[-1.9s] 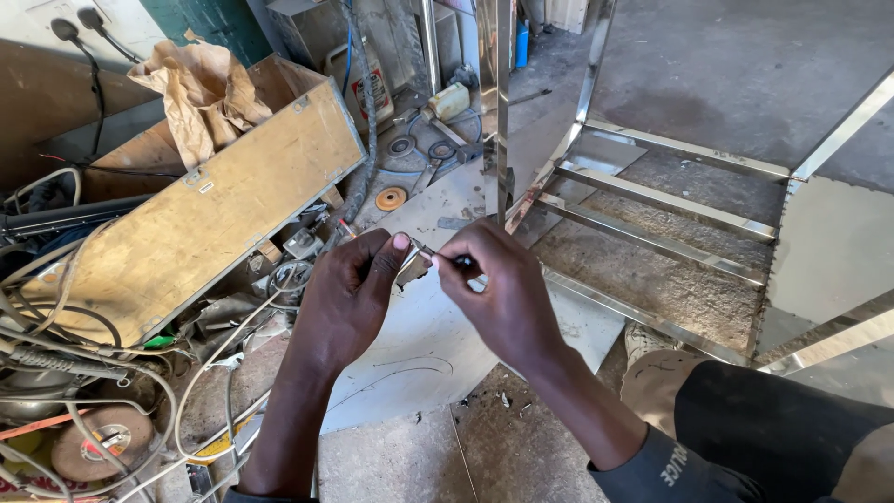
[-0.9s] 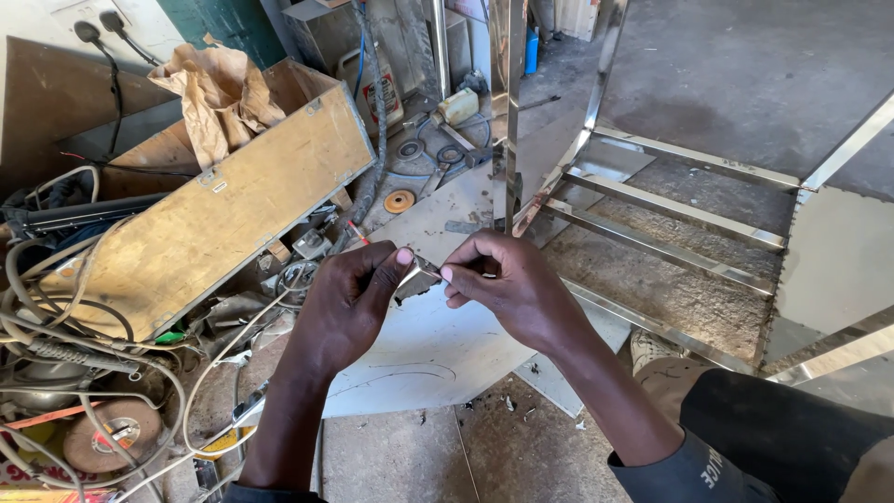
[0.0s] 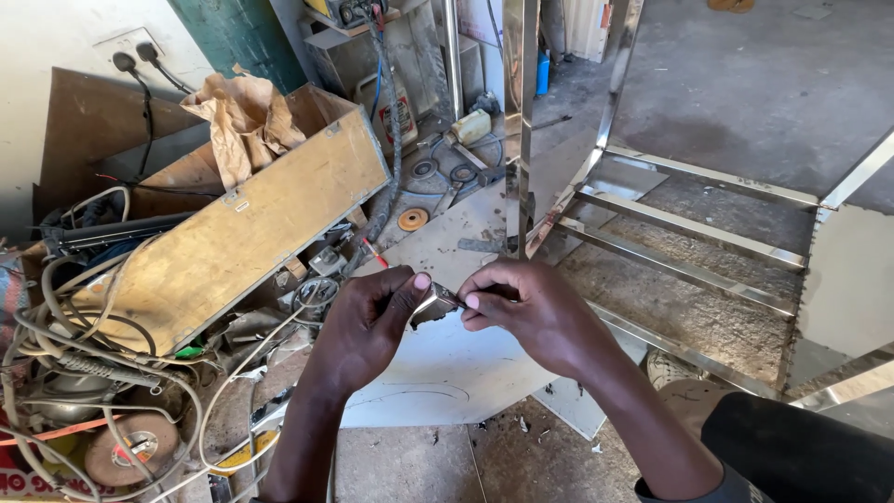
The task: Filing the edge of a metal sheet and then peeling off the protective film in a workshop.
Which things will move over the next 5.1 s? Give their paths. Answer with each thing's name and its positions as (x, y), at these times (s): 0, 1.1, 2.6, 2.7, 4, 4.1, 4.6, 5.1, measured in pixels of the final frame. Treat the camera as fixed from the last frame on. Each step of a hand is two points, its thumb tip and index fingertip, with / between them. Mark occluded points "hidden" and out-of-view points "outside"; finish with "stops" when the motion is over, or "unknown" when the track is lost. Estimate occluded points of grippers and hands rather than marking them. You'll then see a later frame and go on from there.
metal sheet with white protective film: (439, 366) (445, 367) (450, 368) (451, 367) (459, 366) (456, 367) (444, 369) (442, 374)
left hand: (427, 263)/(420, 325) (434, 270)/(427, 326) (429, 274)/(424, 331) (430, 274)/(423, 330) (436, 269)/(419, 317) (430, 257)/(425, 314) (404, 255)/(395, 320) (425, 270)/(417, 322)
right hand: (472, 299)/(464, 299) (468, 306)/(473, 313) (477, 302)/(475, 292) (479, 305)/(473, 291) (473, 307)/(468, 294) (483, 305)/(490, 287) (467, 293)/(453, 282) (449, 310)/(448, 279)

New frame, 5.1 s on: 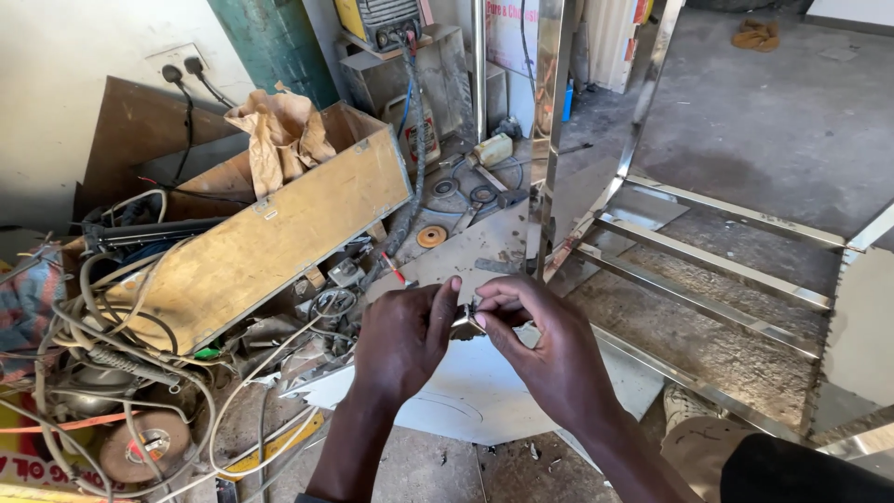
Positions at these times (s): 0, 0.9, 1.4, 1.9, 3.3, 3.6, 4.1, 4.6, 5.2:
metal sheet with white protective film: (468, 388) (481, 389) (480, 388) (481, 387) (479, 389) (483, 377) (517, 343) (514, 354) (525, 356)
left hand: (457, 286)/(444, 336) (460, 287)/(441, 343) (464, 288)/(447, 343) (460, 288)/(433, 343) (454, 272)/(449, 335) (437, 252)/(457, 283) (467, 321)/(452, 291) (502, 320)/(479, 320) (510, 325)/(491, 330)
right hand: (479, 326)/(479, 295) (483, 322)/(477, 319) (483, 324)/(476, 321) (489, 317)/(477, 321) (510, 309)/(502, 292) (507, 321)/(495, 291) (578, 274)/(578, 245) (531, 289)/(558, 263) (541, 297)/(558, 282)

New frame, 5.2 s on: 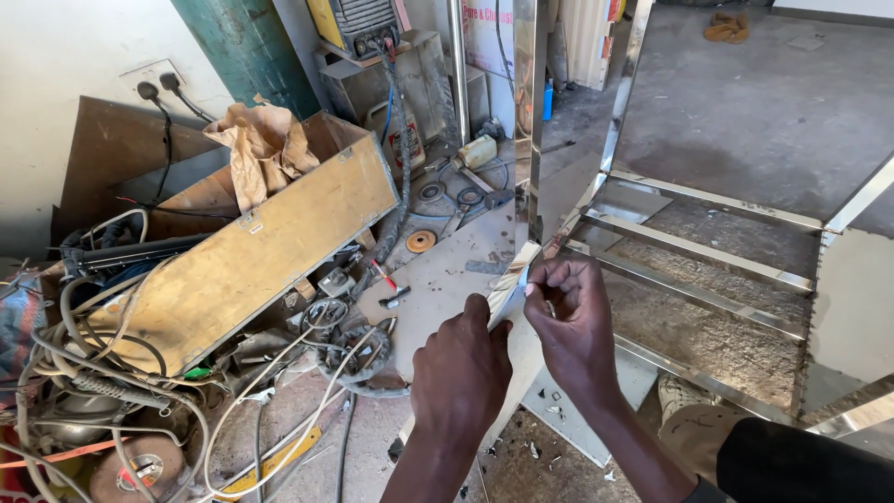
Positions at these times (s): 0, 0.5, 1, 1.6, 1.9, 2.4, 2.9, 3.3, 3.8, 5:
metal sheet with white protective film: (517, 356) (532, 340) (521, 348) (494, 368) (480, 355) (492, 357) (497, 359) (518, 354) (513, 357) (464, 370)
left hand: (501, 327)/(482, 333) (516, 329)/(500, 335) (505, 324)/(488, 325) (482, 306)/(466, 316) (458, 309)/(443, 322) (470, 324)/(437, 340) (477, 327)/(451, 342) (500, 343)/(480, 353) (492, 330)/(465, 348) (388, 291)/(378, 340)
right hand: (530, 296)/(546, 281) (539, 280)/(559, 270) (535, 296)/(552, 286) (506, 313)/(500, 308) (514, 299)/(513, 281) (525, 277)/(524, 269) (534, 273)/(523, 280) (543, 283)/(542, 293) (545, 275)/(541, 282) (505, 342)/(504, 339)

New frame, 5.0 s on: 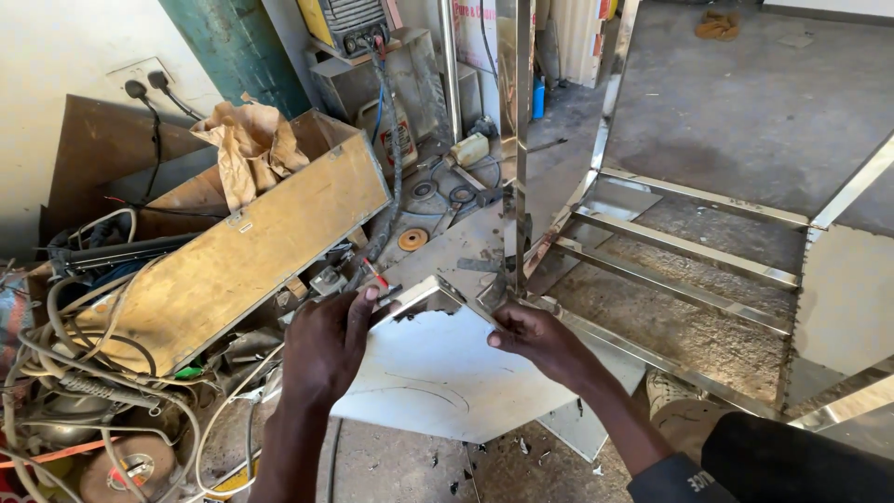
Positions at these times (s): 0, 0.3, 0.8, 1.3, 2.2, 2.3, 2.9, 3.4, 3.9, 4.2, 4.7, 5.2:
metal sheet with white protective film: (447, 366) (463, 347) (502, 300) (551, 229) (426, 362) (419, 371) (474, 352) (493, 370) (512, 366) (520, 367) stops
left hand: (369, 288)/(361, 337) (338, 278)/(327, 278) (383, 283)/(364, 294) (350, 276)/(380, 324) (454, 303)/(450, 319) (476, 320)/(467, 330) (462, 285)/(438, 260) (495, 309)/(473, 294) (523, 314)/(496, 299) (531, 318)/(505, 301) (534, 318)/(508, 304) (537, 319)/(512, 305)
right hand: (488, 338)/(488, 336) (504, 323)/(516, 330) (516, 226)/(530, 244) (768, 163)/(728, 147) (471, 361)/(475, 318) (486, 350)/(482, 329) (539, 315)/(536, 300) (520, 308)/(507, 295) (531, 302)/(529, 295) (536, 308)/(538, 304) (540, 308)/(546, 311) (537, 314)/(550, 317)

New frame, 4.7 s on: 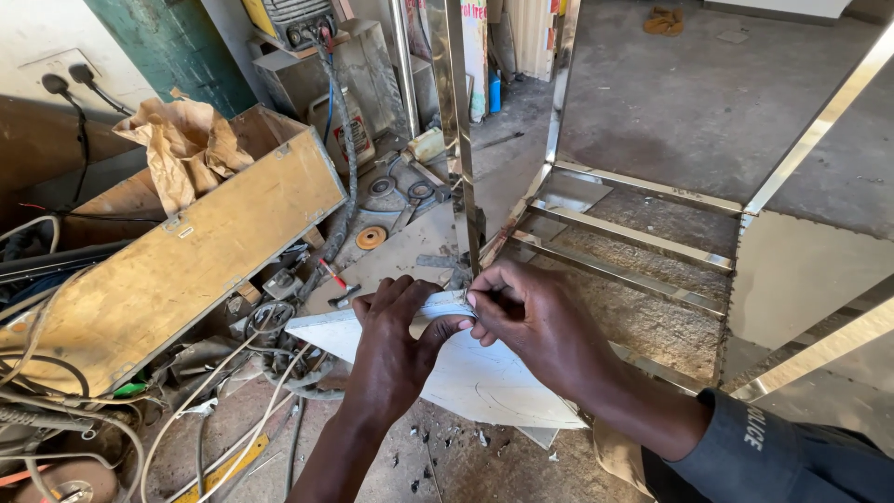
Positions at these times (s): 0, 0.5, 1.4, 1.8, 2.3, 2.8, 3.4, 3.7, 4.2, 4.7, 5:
right hand: (471, 310)/(477, 313) (468, 316)/(480, 319) (477, 314)/(475, 308) (482, 316)/(491, 322) (482, 313)/(474, 305) (487, 310)/(474, 302) (485, 307)/(475, 309) (481, 303)/(473, 308) (487, 307)/(478, 308) (493, 308)/(481, 305) (491, 314)/(480, 307)

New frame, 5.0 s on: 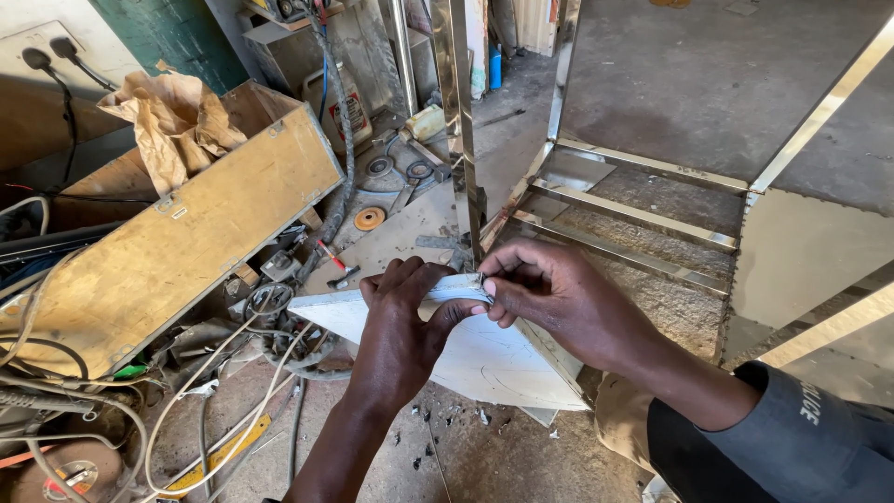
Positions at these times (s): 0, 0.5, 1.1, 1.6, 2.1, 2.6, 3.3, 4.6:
right hand: (495, 293)/(483, 285) (493, 288)/(482, 281) (494, 286)/(480, 280) (497, 284)/(485, 272) (494, 298)/(496, 286) (499, 289)/(487, 281) (495, 285)/(482, 287) (503, 294)/(510, 287)

